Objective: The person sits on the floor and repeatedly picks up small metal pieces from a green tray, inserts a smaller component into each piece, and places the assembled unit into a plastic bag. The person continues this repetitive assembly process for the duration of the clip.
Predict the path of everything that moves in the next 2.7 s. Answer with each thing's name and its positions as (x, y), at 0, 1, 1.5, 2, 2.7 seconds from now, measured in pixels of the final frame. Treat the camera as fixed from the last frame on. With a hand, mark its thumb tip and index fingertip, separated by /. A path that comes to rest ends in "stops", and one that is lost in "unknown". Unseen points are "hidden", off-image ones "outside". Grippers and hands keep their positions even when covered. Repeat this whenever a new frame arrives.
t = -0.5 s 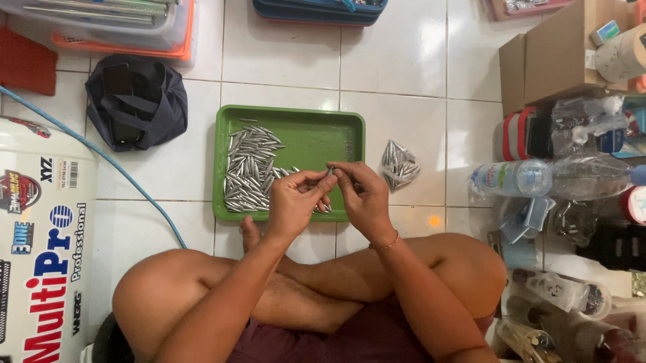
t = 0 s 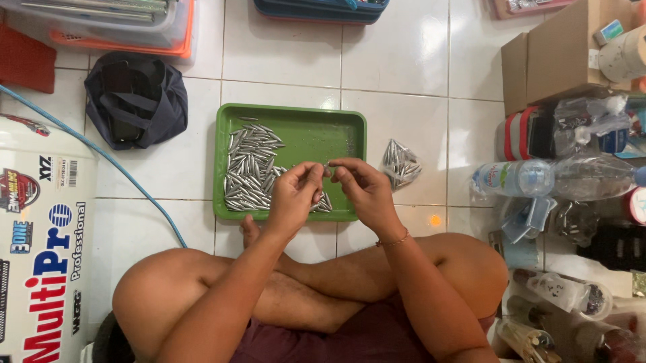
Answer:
small silver metal piece: (327, 171) (331, 185) (332, 174) (330, 173) (333, 177)
left hand: (320, 168)/(330, 174) (327, 183)/(332, 192) (330, 172)/(339, 181) (328, 174)/(333, 176) (330, 179)/(334, 177)
right hand: (339, 171)/(331, 161) (337, 182)/(332, 182) (345, 166)/(334, 164) (335, 168)/(336, 165) (339, 173)/(337, 169)

